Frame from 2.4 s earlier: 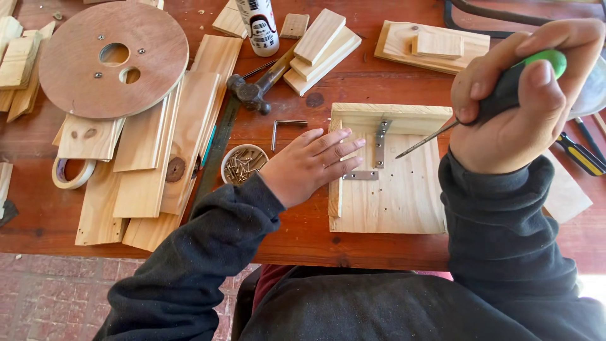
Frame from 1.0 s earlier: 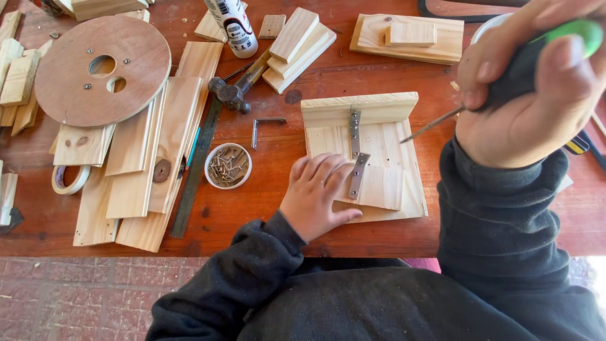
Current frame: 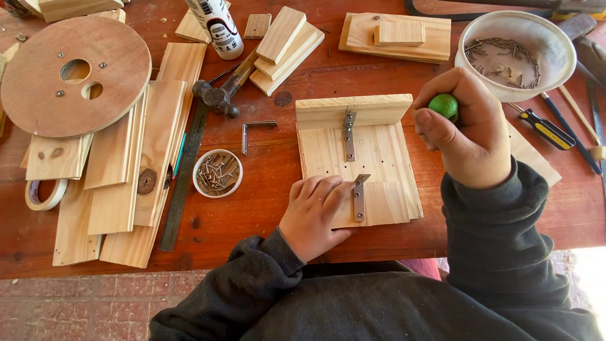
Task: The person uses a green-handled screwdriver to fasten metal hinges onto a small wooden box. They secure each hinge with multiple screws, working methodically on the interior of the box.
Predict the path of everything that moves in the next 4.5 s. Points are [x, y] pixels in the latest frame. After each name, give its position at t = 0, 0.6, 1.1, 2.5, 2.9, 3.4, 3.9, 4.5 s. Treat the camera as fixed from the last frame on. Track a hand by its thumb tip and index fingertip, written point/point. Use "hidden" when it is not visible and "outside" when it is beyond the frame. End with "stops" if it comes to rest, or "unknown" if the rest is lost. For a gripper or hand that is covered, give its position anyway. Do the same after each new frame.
green-handled screwdriver: [441, 110] [435, 121] [432, 126] [354, 121] [357, 118] [377, 104] [369, 103] [360, 102]
small wooden panel with metal bracket: [365, 204] [355, 183] stops
small metal screw: [358, 195] [358, 195] [358, 195] [358, 195] [345, 173] stops
left hand: [353, 233]/[352, 186] [353, 208]/[339, 162] stops
right hand: [419, 108]/[417, 108] [457, 85]/[432, 88] [474, 103]/[449, 96] [370, 96]/[358, 120] [381, 71]/[365, 74] [408, 31]/[381, 60] [408, 20]/[372, 77] [385, 38]/[364, 68]

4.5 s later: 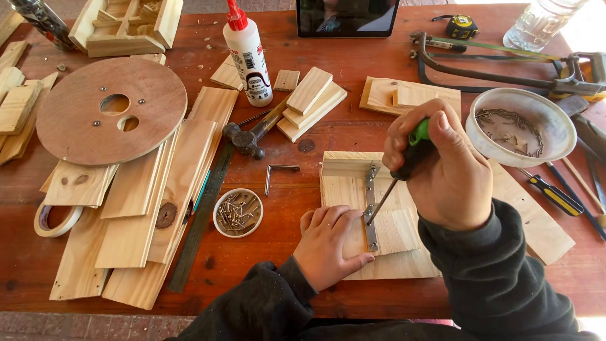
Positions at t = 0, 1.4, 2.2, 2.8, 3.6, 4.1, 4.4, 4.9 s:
green-handled screwdriver: [405, 165] [402, 177] [414, 200] [418, 181] [433, 190] [410, 195] [414, 177] [413, 207]
right hand: [435, 116]/[409, 136] [433, 132]/[410, 158] [440, 166]/[424, 207] [457, 130]/[424, 167] [483, 151]/[445, 176] [439, 162]/[424, 184] [443, 140]/[425, 141] [448, 193]/[402, 205]

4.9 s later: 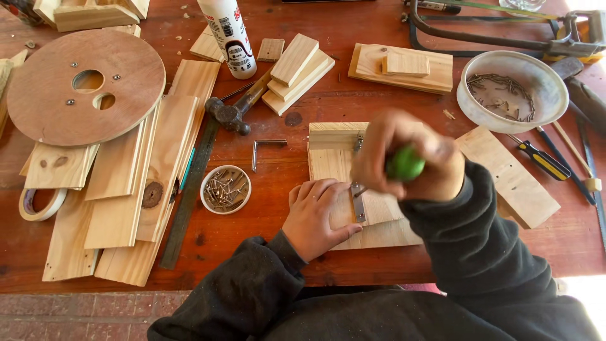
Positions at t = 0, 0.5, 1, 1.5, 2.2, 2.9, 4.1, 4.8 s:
green-handled screwdriver: [390, 172] [403, 139] [393, 169] [398, 149] [384, 146] [376, 155] [393, 150] [391, 146]
left hand: [359, 228]/[347, 186] [360, 229]/[348, 187] [360, 228]/[348, 186] [359, 227]/[347, 186] [357, 229]/[346, 185] [353, 206]/[354, 193] [357, 199]/[353, 195] [357, 200]/[353, 193]
right hand: [424, 155]/[381, 171] [433, 81]/[408, 139] [415, 140]/[404, 169] [448, 89]/[418, 111] [413, 92]/[377, 106] [377, 128]/[351, 123] [424, 114]/[392, 117] [413, 112]/[394, 108]

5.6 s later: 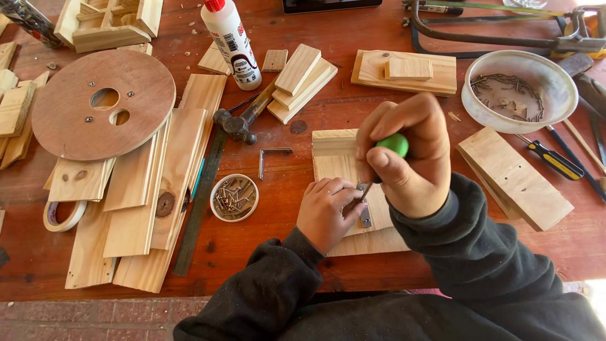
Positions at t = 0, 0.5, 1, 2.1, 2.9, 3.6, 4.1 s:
green-handled screwdriver: [381, 169] [391, 172] [419, 171] [447, 150] [430, 152] [411, 179] [410, 185]
small metal screw: [361, 201] [360, 201] [360, 199] [360, 200] [298, 193] hidden hidden
left hand: [363, 204]/[358, 198] [364, 205]/[358, 197] [362, 199]/[354, 202] [361, 202]/[355, 199] [297, 197]/[299, 190] [303, 220]/[302, 209] [356, 234]/[356, 218]
right hand: [379, 154]/[384, 137] [411, 140]/[381, 157] [448, 149]/[419, 169] [493, 109]/[453, 126] [473, 117]/[445, 131] [446, 139]/[434, 148] [439, 156]/[432, 159]

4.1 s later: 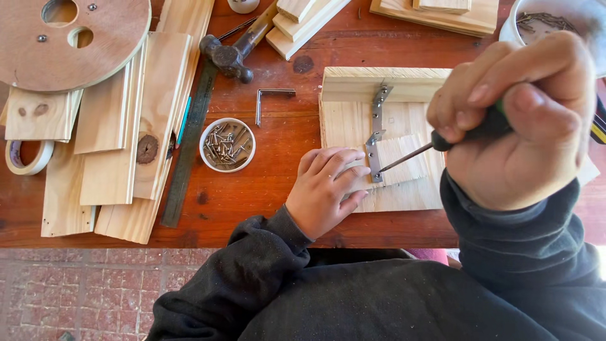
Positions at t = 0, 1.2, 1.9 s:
green-handled screwdriver: [459, 133] [473, 123] [425, 146]
right hand: [513, 94]/[494, 99] [544, 96]/[503, 102] [466, 107]/[411, 135]

